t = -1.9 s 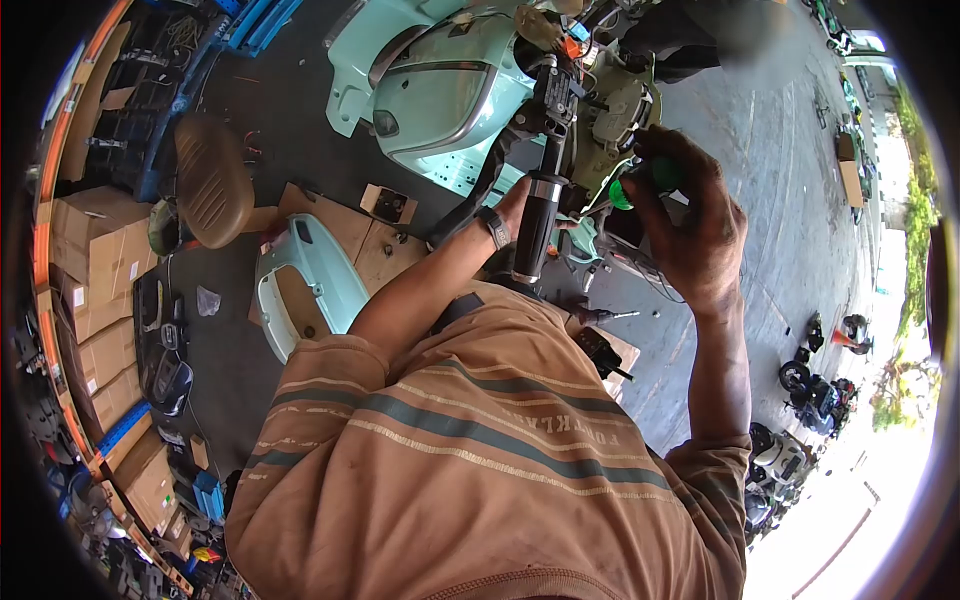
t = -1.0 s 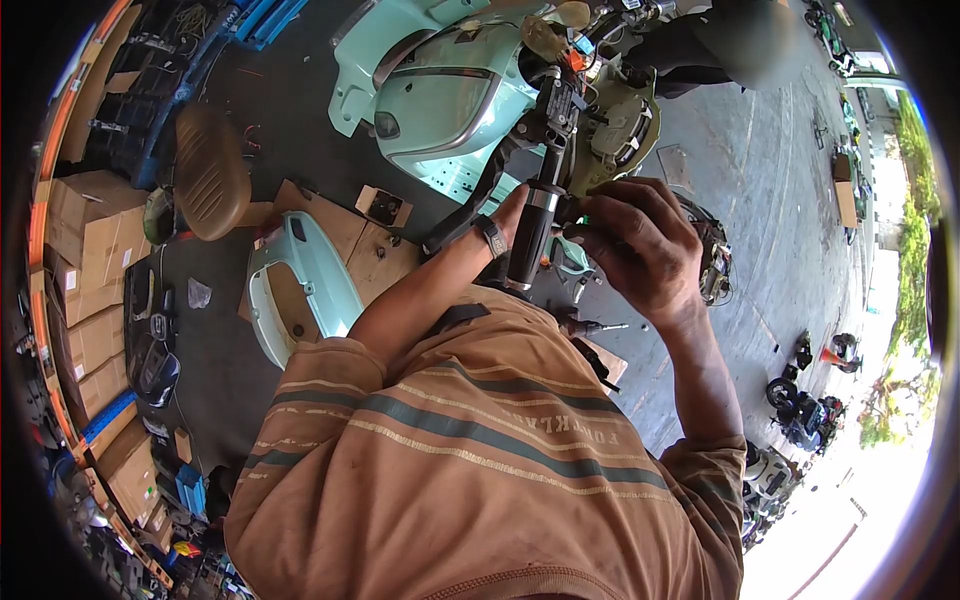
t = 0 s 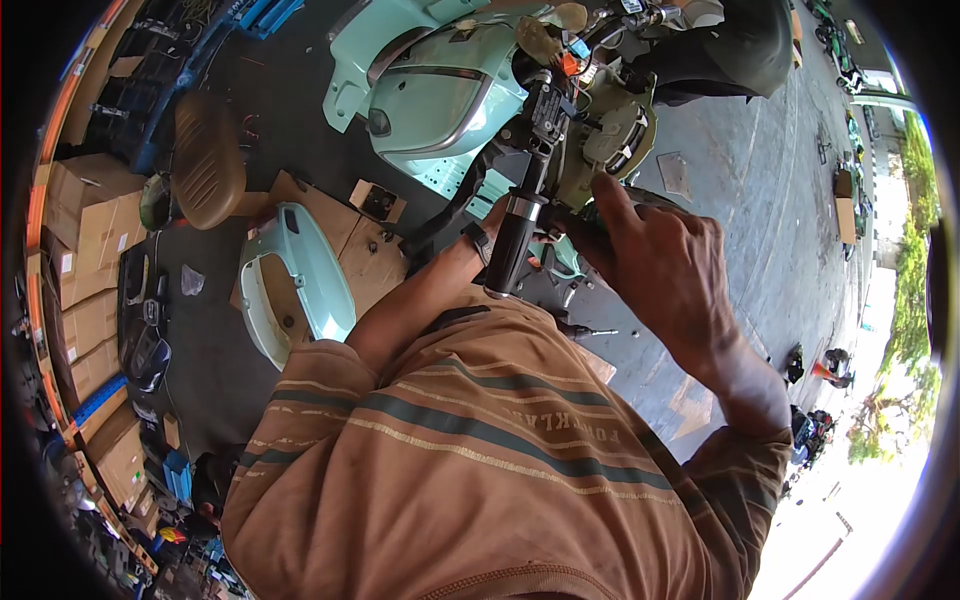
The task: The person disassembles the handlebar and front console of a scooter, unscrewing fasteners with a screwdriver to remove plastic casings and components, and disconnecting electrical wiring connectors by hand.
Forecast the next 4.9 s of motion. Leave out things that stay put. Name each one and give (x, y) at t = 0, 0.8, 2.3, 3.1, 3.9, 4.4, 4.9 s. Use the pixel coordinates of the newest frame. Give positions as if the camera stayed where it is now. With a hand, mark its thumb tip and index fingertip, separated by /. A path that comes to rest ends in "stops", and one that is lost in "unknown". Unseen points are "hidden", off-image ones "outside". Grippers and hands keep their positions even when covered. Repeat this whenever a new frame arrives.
green and black screwdriver: (567, 222) (565, 224) (581, 193) (608, 225) (739, 258) (744, 261) (583, 227)
mint handlebar console casing with speedometer: (606, 138) (614, 128) (627, 114) (622, 106) (618, 140) (616, 137) (606, 140)
left hand: (542, 196)/(559, 204) (537, 210)/(549, 204) (565, 237)/(580, 216) (551, 240)/(558, 221) (574, 240)/(561, 229) (538, 221)/(526, 214) (546, 218)/(553, 213)
right hand: (586, 242)/(598, 196) (590, 265)/(566, 238) (606, 239)/(571, 215) (634, 232)/(593, 198) (767, 283)/(768, 263) (763, 283)/(778, 244) (592, 233)/(583, 213)

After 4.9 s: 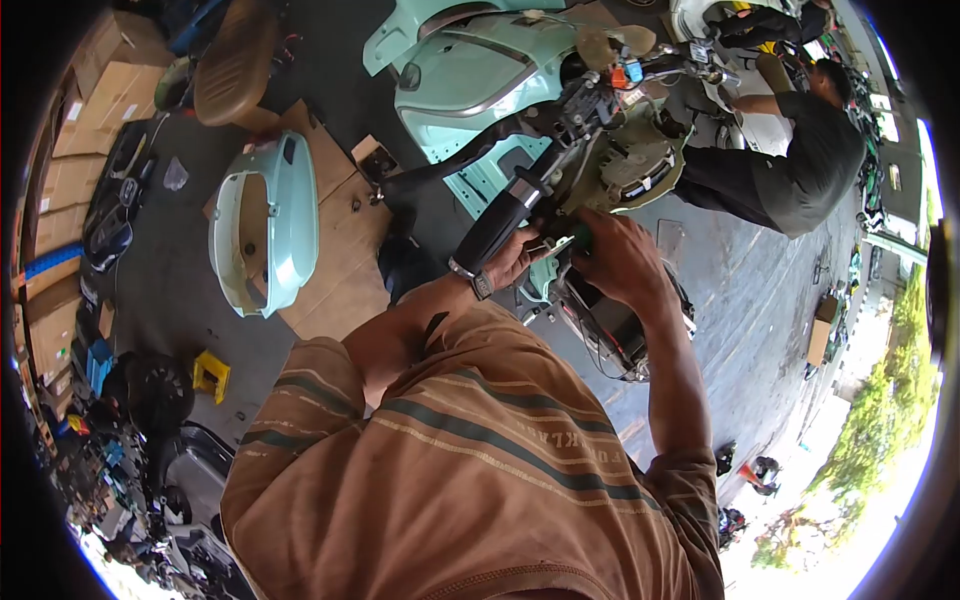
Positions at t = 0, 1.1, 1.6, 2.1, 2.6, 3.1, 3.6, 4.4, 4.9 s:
green and black screwdriver: (576, 237) hidden hidden hidden hidden hidden (602, 262) hidden hidden
left hand: (539, 223)/(547, 221) (529, 235)/(533, 229) (538, 236)/(543, 231) (540, 237)/(553, 234) (543, 244)/(556, 243) (538, 240)/(548, 237) (534, 258)/(541, 234) (552, 263)/(550, 230) (548, 260)/(545, 229)
right hand: (584, 246)/(581, 224) (541, 248)/(549, 225) (557, 248)/(550, 229) (554, 237)/(556, 224) (538, 243)/(549, 224) (545, 240)/(558, 226) (552, 242)/(558, 233) (557, 246)/(571, 222) (554, 243)/(569, 222)

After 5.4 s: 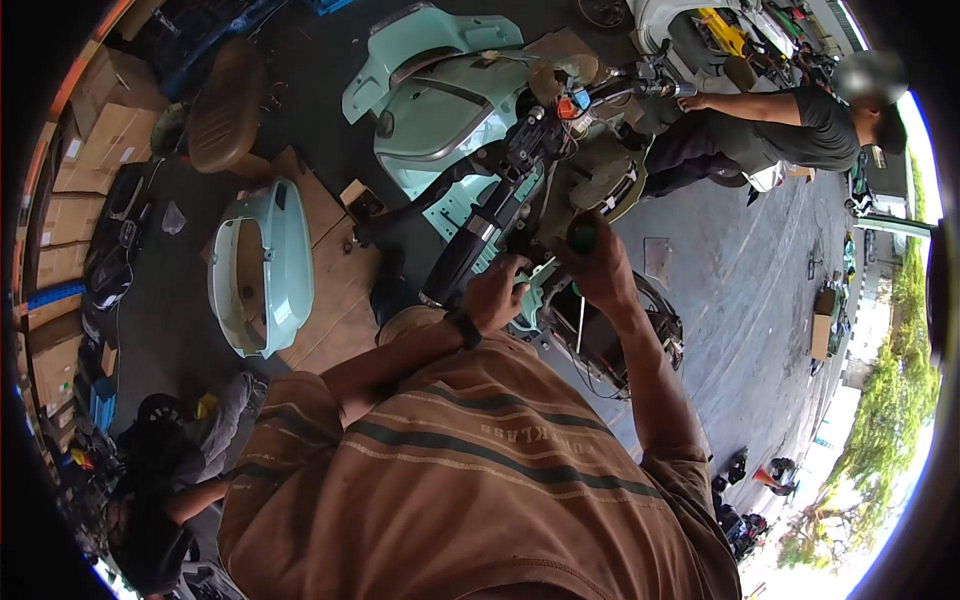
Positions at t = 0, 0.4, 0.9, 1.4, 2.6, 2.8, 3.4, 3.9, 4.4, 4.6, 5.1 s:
green and black screwdriver: (573, 258) (596, 280) (590, 285) (594, 288) (598, 291) (597, 294) (602, 302) (603, 307) (605, 313) stops
right hand: (556, 245)/(577, 229) (589, 233)/(610, 232) (584, 239)/(605, 239) (588, 239)/(608, 241) (595, 247)/(612, 248) (595, 248)/(611, 250) (602, 256)/(618, 258) (603, 262)/(616, 264) (606, 267)/(619, 270) stops

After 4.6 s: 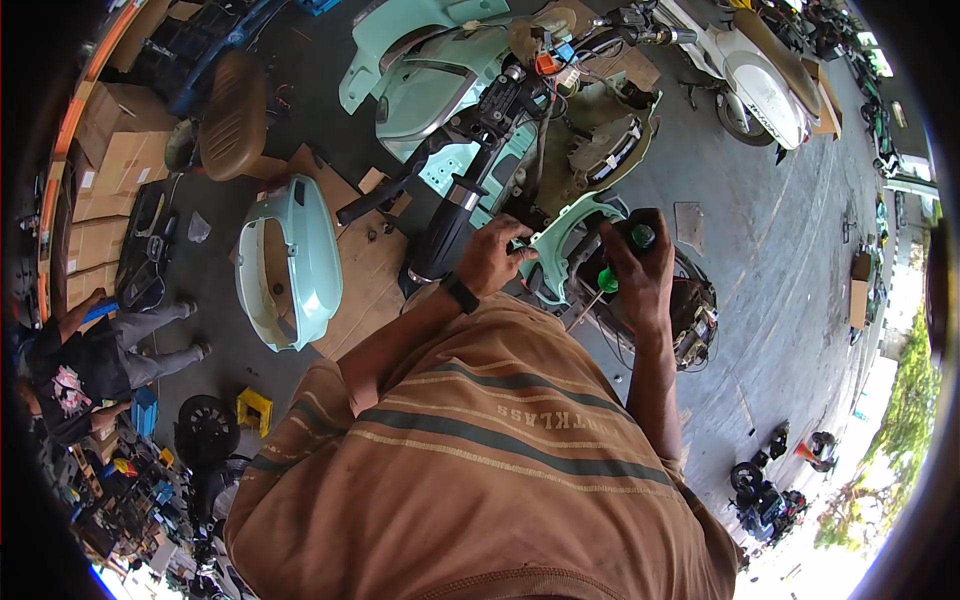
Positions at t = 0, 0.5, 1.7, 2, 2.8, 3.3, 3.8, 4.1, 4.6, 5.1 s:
green and black screwdriver: (609, 279) (610, 282) (617, 304) (627, 312) (671, 359) (683, 346) (560, 291) (549, 280) stops
left hand: (534, 255)/(526, 236) (531, 256)/(529, 233) (507, 242)/(514, 228) (515, 239)/(514, 228) (581, 142)/(573, 146) (544, 156)/(536, 136) (426, 241)/(430, 228) (500, 213)/(508, 206) (512, 190)/(511, 194) (514, 191)/(506, 189)
right hand: (605, 229)/(622, 230) (607, 232)/(623, 235) (615, 257)/(634, 261) (629, 266)/(645, 268) (696, 327)/(699, 332) (722, 314)/(718, 313) (554, 231)/(561, 227) (544, 222)/(553, 224) (551, 217)/(547, 238) (543, 220)/(548, 236)

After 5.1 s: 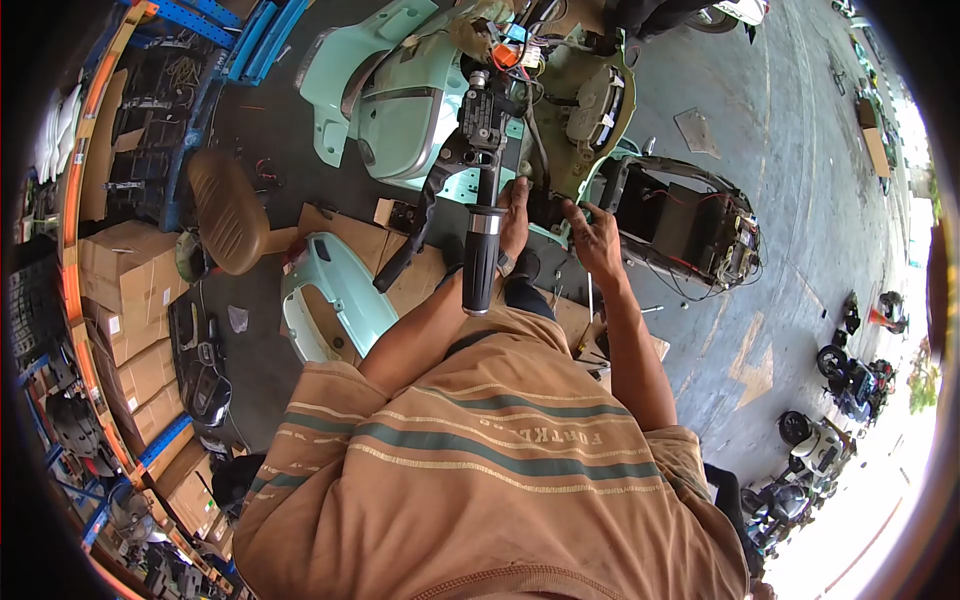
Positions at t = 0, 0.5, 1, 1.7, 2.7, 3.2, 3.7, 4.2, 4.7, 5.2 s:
green and black screwdriver: (590, 264) (601, 272) (626, 273) (647, 166) (722, 109) (728, 100) (726, 96) (671, 49) (665, 60) (691, 130)
mint handlebar console casing with speedometer: (581, 118) (570, 128) (573, 119) (593, 104) (626, 86) (623, 89) (624, 92) (621, 87) (618, 97) (602, 114)
left hand: (525, 185)/(515, 182) (526, 189)/(535, 187) (530, 186)/(529, 180) (559, 191)/(546, 168) (509, 97)/(522, 92) (519, 81)/(529, 67) (537, 65)/(541, 53) (545, 73)/(552, 65) (545, 76)/(562, 67) (496, 101)/(506, 93)
right hand: (564, 205)/(573, 214) (581, 205)/(586, 215) (612, 219)/(606, 218) (610, 131)/(627, 105) (676, 74)/(673, 81) (672, 71)/(675, 79) (664, 67)/(672, 76) (634, 42)/(647, 39) (629, 51)/(645, 37) (646, 81)/(652, 74)

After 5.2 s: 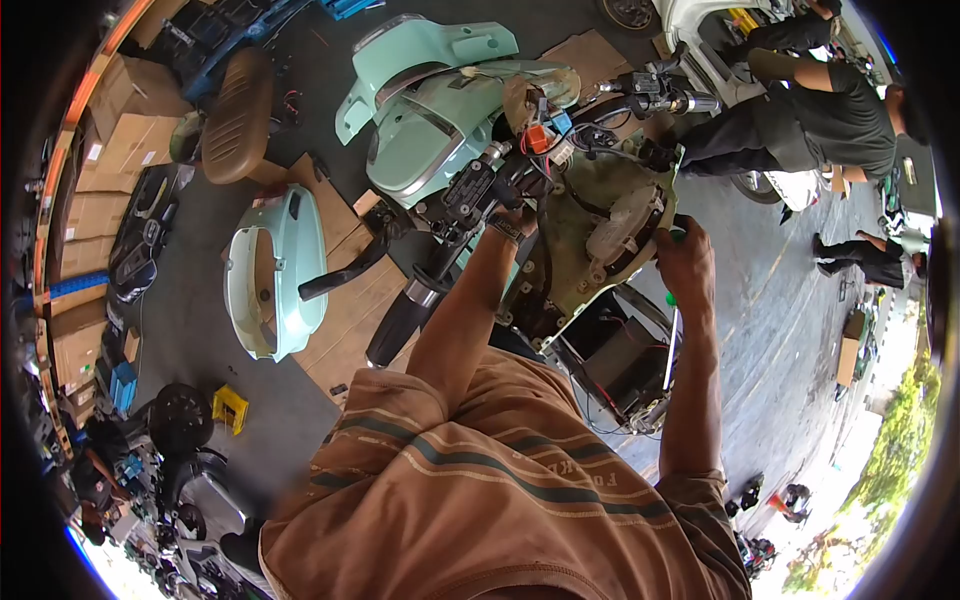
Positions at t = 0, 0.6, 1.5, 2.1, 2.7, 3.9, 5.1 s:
green and black screwdriver: (674, 297) (647, 283) (548, 452) (520, 521) (516, 514) (501, 516) (603, 416)
mint handlebar console casing with speedometer: (600, 240) (578, 231) (552, 264) stops
left hand: (514, 170)/(527, 168) (340, 348)/(347, 353) (390, 328)/(395, 328) (520, 310)/(527, 318) (517, 305)/(522, 310) (519, 302)/(520, 302) (382, 328)/(390, 320)
right hand: (659, 232)/(670, 226) (639, 226)/(639, 218) (565, 412)/(565, 412) (531, 494)/(528, 496) (530, 490)/(525, 490) (515, 493)/(511, 493) (610, 381)/(620, 374)

